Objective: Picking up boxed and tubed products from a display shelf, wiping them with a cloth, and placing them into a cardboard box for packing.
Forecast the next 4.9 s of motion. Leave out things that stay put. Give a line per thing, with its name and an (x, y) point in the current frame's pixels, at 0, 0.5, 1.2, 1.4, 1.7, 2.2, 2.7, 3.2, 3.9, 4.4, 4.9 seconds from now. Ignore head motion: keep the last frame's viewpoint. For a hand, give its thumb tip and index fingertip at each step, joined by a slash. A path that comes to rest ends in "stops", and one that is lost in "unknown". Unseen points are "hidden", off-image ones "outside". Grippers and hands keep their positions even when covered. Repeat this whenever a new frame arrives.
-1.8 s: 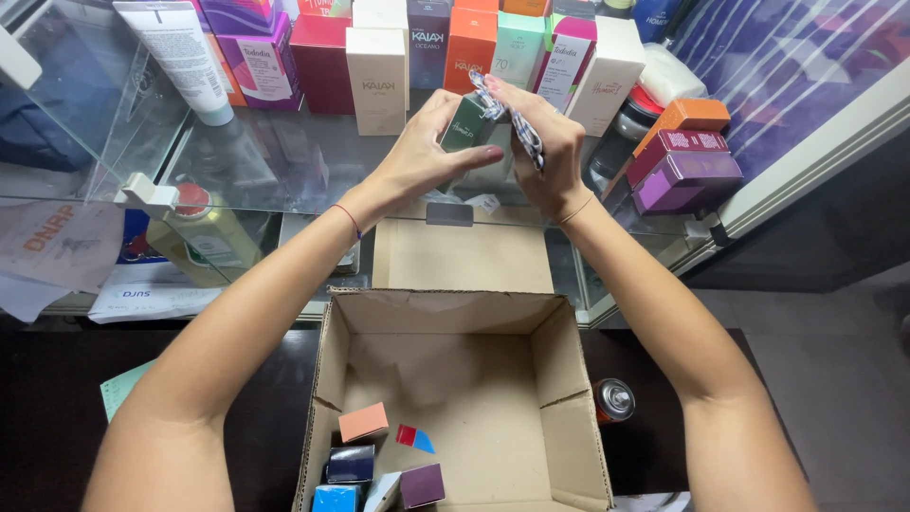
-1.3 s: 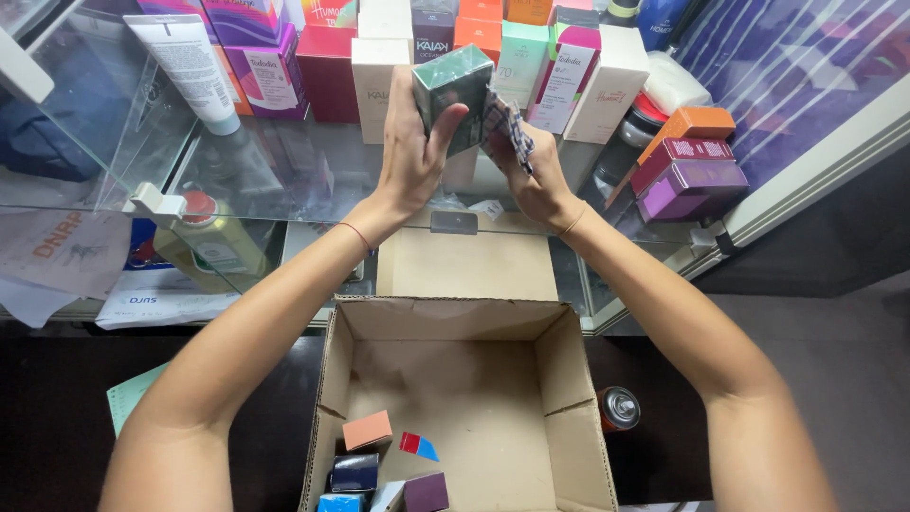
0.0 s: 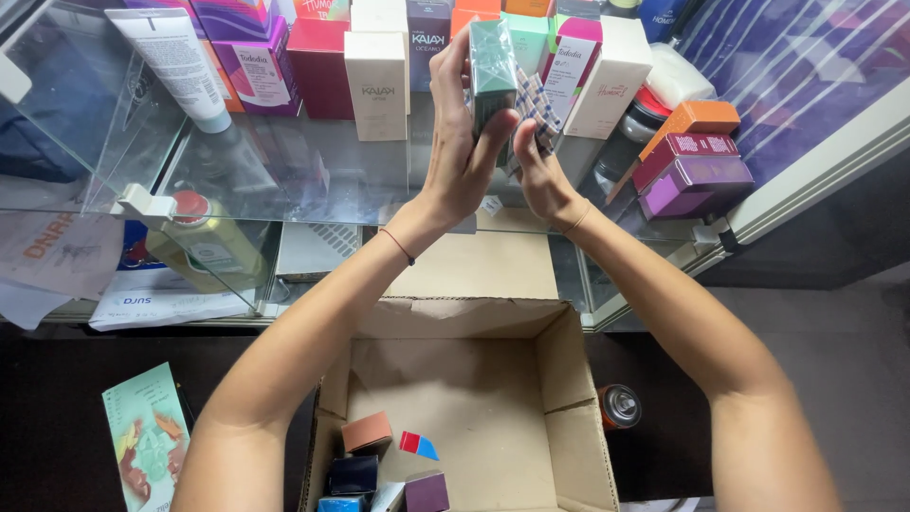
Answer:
green plastic-wrapped box with lettering: (492, 71) (477, 60) (533, 97) (535, 92) (537, 89) (542, 86) (544, 92) (291, 99) (333, 90) (322, 90) (322, 90)
blue and white checkered cloth: (533, 108) (493, 150) (576, 139) (578, 138) (575, 140) (569, 140) (572, 139) (568, 137) stops
left hand: (514, 110)/(468, 32) (507, 112)/(451, 18) (516, 125)/(527, 73) (495, 99)/(510, 78) (478, 100)/(517, 72) (509, 97)/(538, 61) (501, 92)/(527, 63) (277, 105)/(285, 47) (322, 91)/(327, 25) (392, 358)/(395, 340) (381, 408)/(389, 380)
right hand: (528, 124)/(511, 82) (495, 123)/(474, 109) (603, 123)/(583, 116) (609, 121)/(585, 121) (603, 123)/(579, 141) (600, 122)/(579, 119) (602, 121)/(577, 121) (595, 120)/(575, 134) (590, 118)/(573, 136) (594, 114)/(570, 144) (595, 119)/(575, 146)

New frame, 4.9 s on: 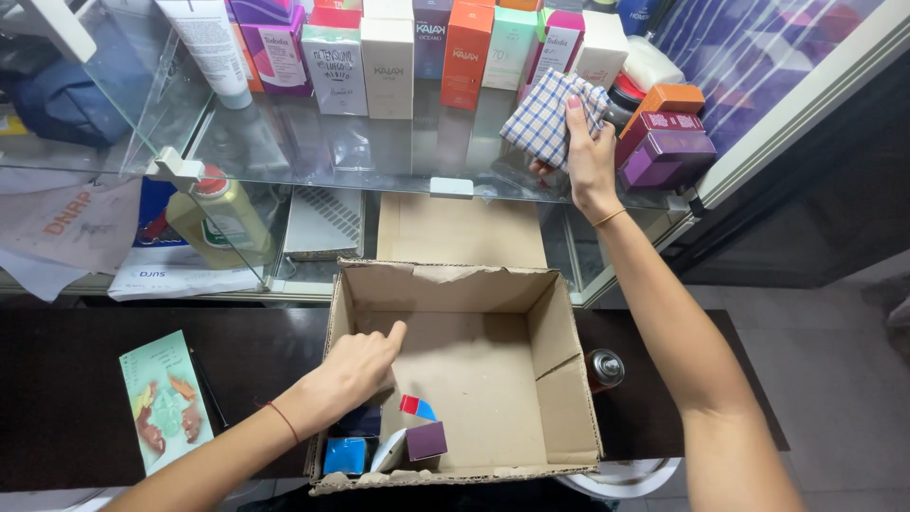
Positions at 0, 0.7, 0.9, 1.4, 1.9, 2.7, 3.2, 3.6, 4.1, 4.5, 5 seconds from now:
blue and white checkered cloth: (549, 118) (551, 109) (551, 108) (514, 72) (479, 85) (471, 91) (464, 134) (456, 120) (484, 79) (451, 130) (462, 100)
peach carton: (381, 384) (460, 105) (471, 98) (480, 101) (461, 110) (451, 53) (459, 63) (465, 53) (454, 48) (458, 49) (484, 42)
left hand: (382, 370)/(389, 345) (468, 114)/(458, 15) (477, 107)/(474, 11) (496, 138)/(495, 105) (491, 125)/(502, 90) (427, 42)/(486, 67) (456, 55)/(473, 65) (440, 37)/(489, 66) (453, 61)/(475, 69) (442, 46)/(466, 57) (450, 54)/(489, 57)
right hand: (576, 95)/(559, 122) (575, 95)/(558, 95) (568, 101)/(549, 97) (520, 84)/(498, 41) (484, 107)/(466, 74) (476, 125)/(449, 93) (461, 154)/(441, 150) (467, 146)/(441, 126) (478, 121)/(473, 74) (463, 150)/(435, 138) (474, 124)/(449, 92)

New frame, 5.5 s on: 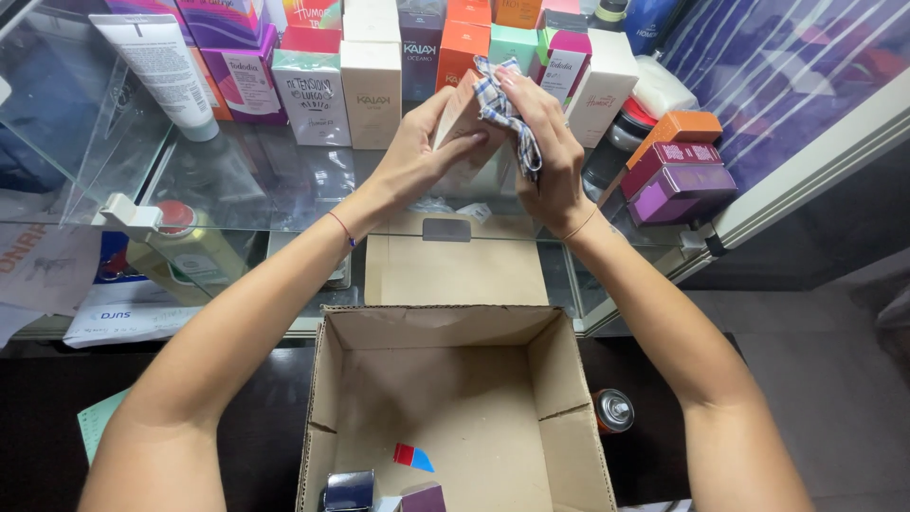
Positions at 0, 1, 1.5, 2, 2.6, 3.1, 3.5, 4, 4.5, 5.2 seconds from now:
blue and white checkered cloth: (506, 114) (492, 173) (485, 145) (485, 146) (483, 150) (483, 151) (485, 151) (485, 149) (483, 147) (477, 147)
peach carton: (462, 117) (493, 130) (281, 117) (249, 111) (253, 93) stops
bright blue carton: hidden outside outside outside outside outside outside outside (351, 490) (426, 410)
navy blue carton: (350, 491) (350, 491) (350, 491) (350, 491) (350, 491) (350, 491) (350, 491) (350, 491) (365, 480) (437, 372)
left hand: (484, 135)/(481, 115) (493, 154)/(485, 106) (306, 134)/(256, 88) (253, 127)/(178, 53) (251, 112)/(209, 49) (383, 389)/(373, 349) outside/(394, 459) outside/(345, 505) (330, 504)/(367, 450) (424, 412)/(454, 376)
right hand: (513, 135)/(507, 84) (500, 108)/(480, 123) (505, 105)/(490, 110) (505, 107)/(490, 113) (502, 108)/(487, 115) (504, 113)/(489, 113) (504, 112)/(488, 121) (504, 110)/(494, 113) (502, 110)/(489, 113) (499, 110)/(484, 109)

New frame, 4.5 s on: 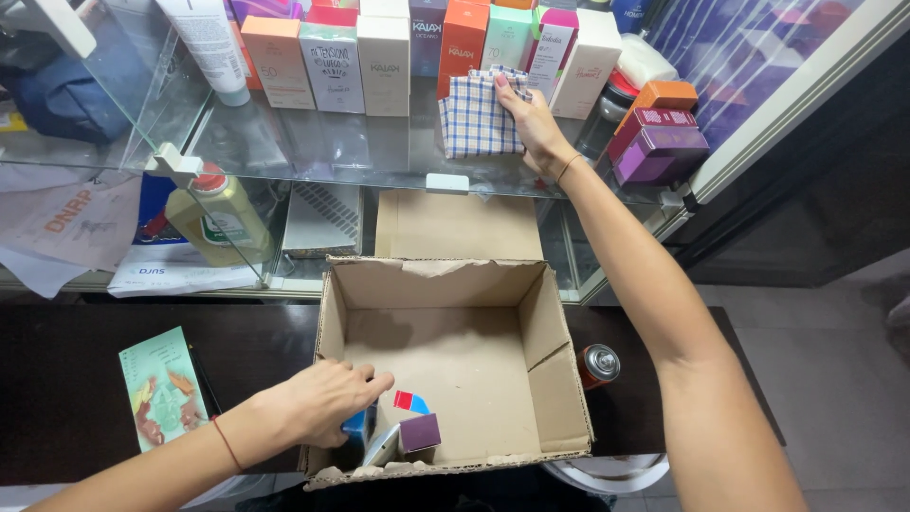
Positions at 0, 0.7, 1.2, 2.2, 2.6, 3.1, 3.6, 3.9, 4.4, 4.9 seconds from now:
blue and white checkered cloth: (481, 115) (476, 115) (476, 115) (529, 52) (466, 29) (479, 31) (444, 103) (437, 121) (455, 67) (439, 79)
bright blue carton: (355, 424) (426, 361) (431, 331) (457, 77) (461, 95) (452, 102) (442, 37) (450, 41) (448, 69) (451, 37)
navy blue carton: (368, 412) (436, 326) (434, 319) stops
left hand: (336, 436)/(370, 389) (424, 362)/(452, 330) (381, 352)/(457, 317) (476, 87)/(457, 44) (487, 103)/(486, 75) (451, 59)/(471, 67) (396, 34)/(424, 32) (433, 36)/(463, 53) (441, 54)/(464, 65) (420, 31)/(474, 65)
right hand: (497, 79)/(488, 85) (494, 78)/(483, 82) (494, 81)/(481, 82) (546, 64)/(544, 94) (466, 41)/(452, 8) (478, 65)/(471, 30) (441, 134)/(419, 126) (439, 153)/(415, 146) (461, 98)/(442, 74) (447, 115)/(427, 90)

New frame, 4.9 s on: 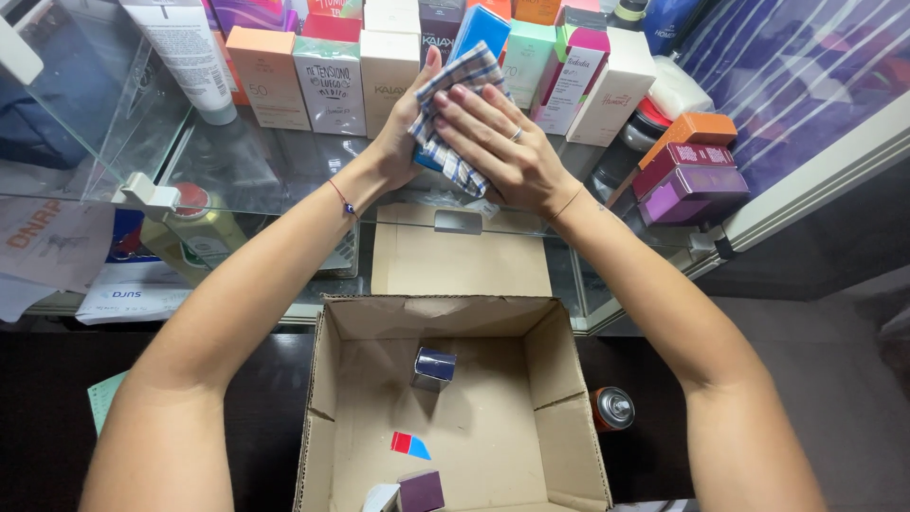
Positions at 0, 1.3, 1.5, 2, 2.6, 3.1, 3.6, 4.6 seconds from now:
blue and white checkered cloth: (455, 114) (519, 75) (506, 108) (488, 149) (502, 181) stops
bright blue carton: (469, 64) (476, 102) (468, 80) (479, 83) (476, 82) (484, 99) (458, 65) (443, 56)
left hand: (435, 60)/(493, 94) (490, 124)/(482, 87) (476, 115)/(455, 57) (484, 127)/(461, 74) (488, 120)/(463, 67) (472, 132)/(462, 65) (409, 90)/(415, 44) (420, 94)/(414, 46)
right hand: (461, 150)/(440, 124) (524, 101)/(533, 53) (501, 128)/(503, 132) (486, 118)/(463, 112) (506, 151)/(505, 141) (499, 101)/(483, 67) (451, 46)/(493, 40) (439, 24)/(466, 36)

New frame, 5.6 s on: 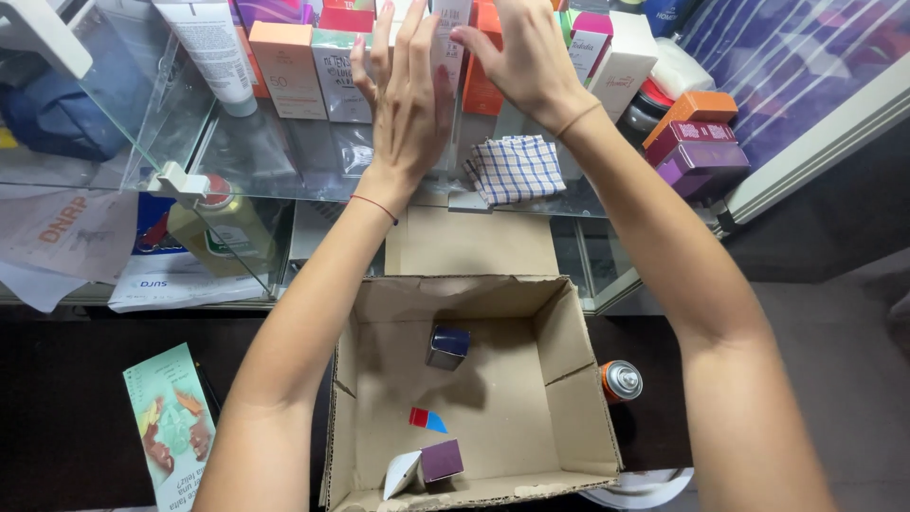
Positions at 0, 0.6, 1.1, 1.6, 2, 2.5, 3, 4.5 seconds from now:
blue and white checkered cloth: (515, 169) (498, 170) (500, 170) (499, 170) (499, 170) (499, 165) (502, 164) (509, 142)
bright blue carton: (451, 43) (452, 62) stops
small purple carton: (441, 461) (441, 461) (442, 461) (441, 388) (440, 390) (426, 380) (423, 370) (433, 382)
small white tube: (401, 474) (401, 474) (401, 474) (401, 474) (401, 474) (420, 445) (427, 441) (470, 188)
left hand: (444, 66)/(440, 19) (468, 418)/(482, 383) (429, 481)/(448, 454) (408, 404)/(449, 384) (425, 417)/(440, 372) (386, 453)/(429, 376) (400, 449)/(434, 373) (435, 183)/(410, 103)
right hand: (454, 32)/outside (502, 189)/(486, 153) (497, 205)/(486, 151) (492, 201)/(486, 149) (494, 201)/(484, 151) (496, 195)/(487, 154) (497, 189)/(488, 156) (518, 152)/(528, 163)

